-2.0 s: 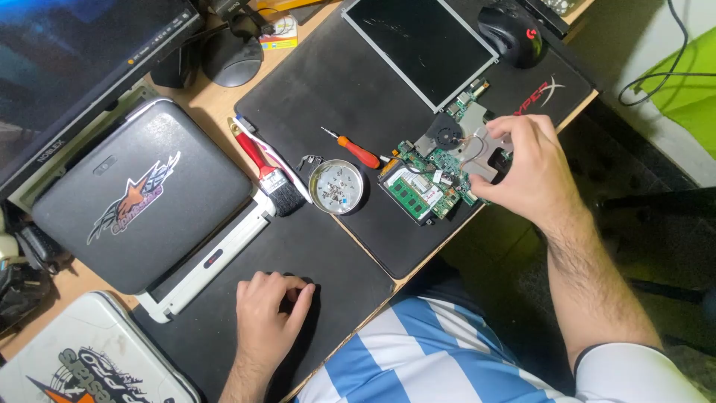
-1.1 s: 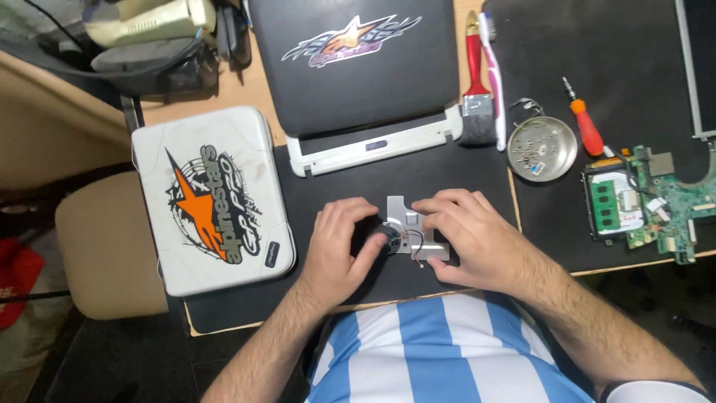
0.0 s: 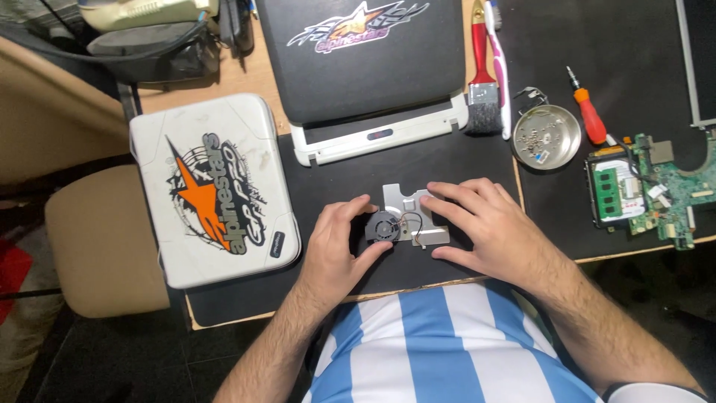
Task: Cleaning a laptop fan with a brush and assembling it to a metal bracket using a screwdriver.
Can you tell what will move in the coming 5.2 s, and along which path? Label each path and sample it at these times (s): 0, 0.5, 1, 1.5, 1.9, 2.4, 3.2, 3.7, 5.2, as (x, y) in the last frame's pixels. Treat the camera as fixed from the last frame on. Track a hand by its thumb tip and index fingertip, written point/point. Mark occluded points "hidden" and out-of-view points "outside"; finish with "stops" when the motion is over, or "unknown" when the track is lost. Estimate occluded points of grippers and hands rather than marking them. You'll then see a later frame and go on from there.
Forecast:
small black laptop fan: (384, 227) (383, 225) (414, 233) (421, 212) (418, 189) (416, 188) (409, 183) (409, 187) (396, 171)
red-handled paintbrush: (482, 74) (482, 74) (482, 74) (482, 74) (480, 53) (472, 68) (454, 142) (449, 140) (490, 140)
left hand: (385, 243)/(366, 194) (362, 219)/(381, 217) (349, 219)/(342, 216) (402, 211)/(405, 202) (406, 200)/(408, 180) (407, 202)/(406, 181) (395, 187)/(401, 172) (408, 196)/(406, 177) (393, 174)/(406, 182)
right hand: (436, 252)/(422, 200) (407, 246)/(401, 197) (421, 214)/(413, 214) (459, 108)/(460, 101) (471, 91)/(480, 73) (460, 101)/(485, 62) (423, 153)/(429, 174) (416, 172)/(445, 160) (440, 147)/(447, 141)

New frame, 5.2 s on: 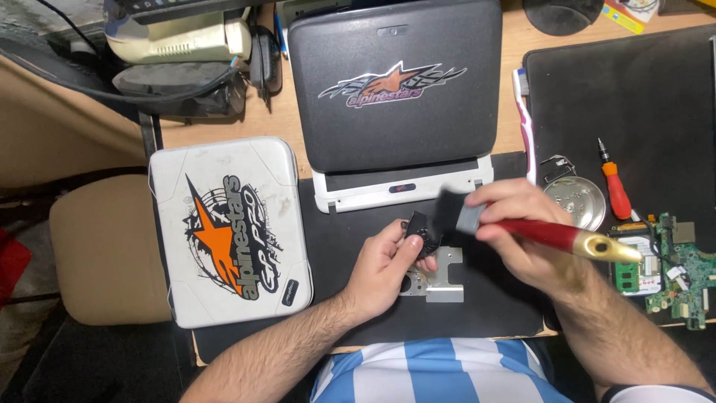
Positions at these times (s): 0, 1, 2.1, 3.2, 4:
red-handled paintbrush: (526, 229) (525, 227) (544, 226) (543, 230) (522, 237)
right hand: (475, 230)/(480, 221) (472, 227)/(473, 222) (507, 237)/(491, 230) (499, 239)/(487, 233) (472, 243)/(468, 240)

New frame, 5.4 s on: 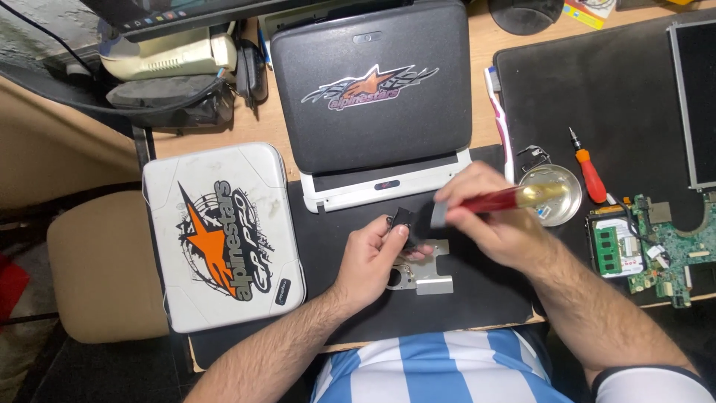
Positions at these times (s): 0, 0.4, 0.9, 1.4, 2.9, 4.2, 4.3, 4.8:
red-handled paintbrush: (483, 204) (489, 209) (483, 200) (520, 185) (487, 197) (482, 209) (497, 199) (486, 209)
right hand: (445, 212)/(449, 207) (451, 221)/(454, 214) (447, 206)/(452, 204) (478, 193)/(478, 191) (447, 195)/(456, 192) (438, 218)/(448, 213) (454, 194)/(465, 191) (441, 220)/(451, 218)

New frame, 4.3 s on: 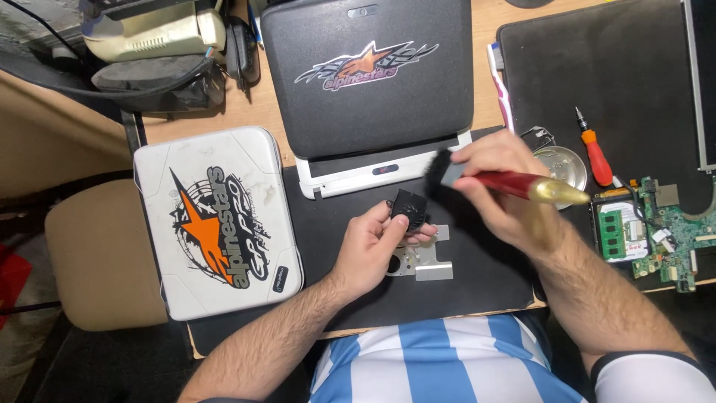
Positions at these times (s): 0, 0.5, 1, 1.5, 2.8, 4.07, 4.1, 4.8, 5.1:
red-handled paintbrush: (499, 182) (487, 192) (532, 184) (493, 192) (497, 194) (518, 199) (514, 202) (495, 206) (488, 199)
left hand: (406, 219)/(419, 224) (404, 218)/(418, 224) (400, 214)/(416, 224) (412, 222)/(424, 220) (408, 213)/(423, 222) (398, 219)/(412, 219) (393, 219)/(406, 220) (396, 212)/(407, 223) (419, 223)/(430, 223)
right hand: (453, 178)/(465, 174) (440, 205)/(450, 202) (482, 197)/(485, 191) (447, 188)/(460, 184) (455, 191)/(465, 183) (474, 209)/(452, 208) (480, 217)/(452, 219) (461, 220)/(438, 228) (447, 207)/(439, 206)

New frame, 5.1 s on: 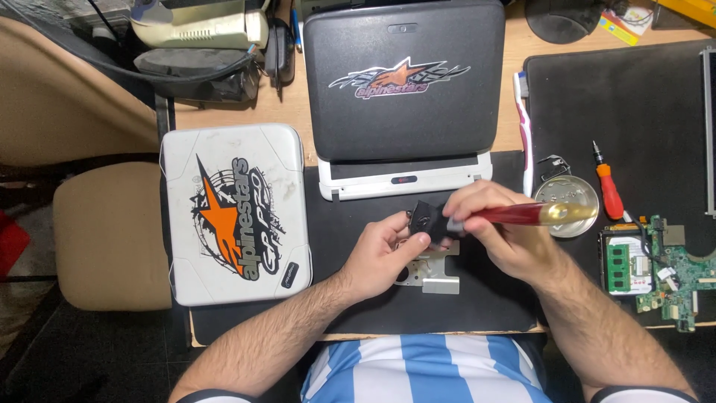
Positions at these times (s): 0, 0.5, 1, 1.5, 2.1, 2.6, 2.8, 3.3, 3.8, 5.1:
red-handled paintbrush: (506, 216) (523, 208) (508, 223) (516, 218) (515, 212) (532, 206) (518, 208) (534, 225) (507, 230) (514, 212)
left hand: (432, 234)/(442, 235) (420, 229)/(434, 234) (402, 227)/(411, 236) (416, 220)/(429, 237) (428, 233)/(441, 234) (407, 230)/(417, 232) (421, 224)/(437, 233) (405, 218)/(414, 233) (404, 218)/(413, 236) (416, 222)/(434, 230)
right hand: (466, 219)/(456, 218) (481, 200)/(473, 197) (469, 233)/(452, 233) (471, 213)/(464, 206) (469, 205)/(468, 200) (503, 214)/(474, 217) (478, 203)/(471, 196) (500, 239)/(467, 238) (467, 236)/(459, 226) (470, 210)/(472, 203)

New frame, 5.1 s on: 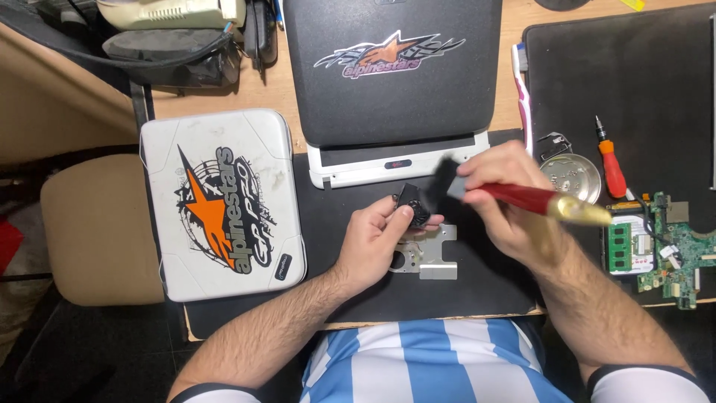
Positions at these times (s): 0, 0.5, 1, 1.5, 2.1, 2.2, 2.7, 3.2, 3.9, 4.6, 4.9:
red-handled paintbrush: (512, 196) (534, 202) (531, 205) (504, 194) (501, 193) (518, 188) (507, 203) (527, 198) (529, 216) (512, 195) (509, 193)
left hand: (411, 209)/(430, 215) (395, 206)/(407, 215) (411, 211)/(429, 213) (413, 211)/(430, 214) (410, 209)/(427, 214) (406, 207)/(424, 219) (415, 213)/(431, 218) (399, 214)/(412, 214) (382, 208)/(394, 217) (410, 209)/(426, 214) (415, 214)/(430, 221)
right hand: (465, 195)/(467, 187) (496, 214)/(476, 207) (486, 209)/(480, 194) (462, 194)/(462, 190) (454, 192)/(460, 188) (474, 183)/(475, 178) (464, 196)/(468, 184) (482, 212)/(470, 207) (487, 234)/(469, 221) (467, 184)/(470, 180) (463, 184)/(470, 181)

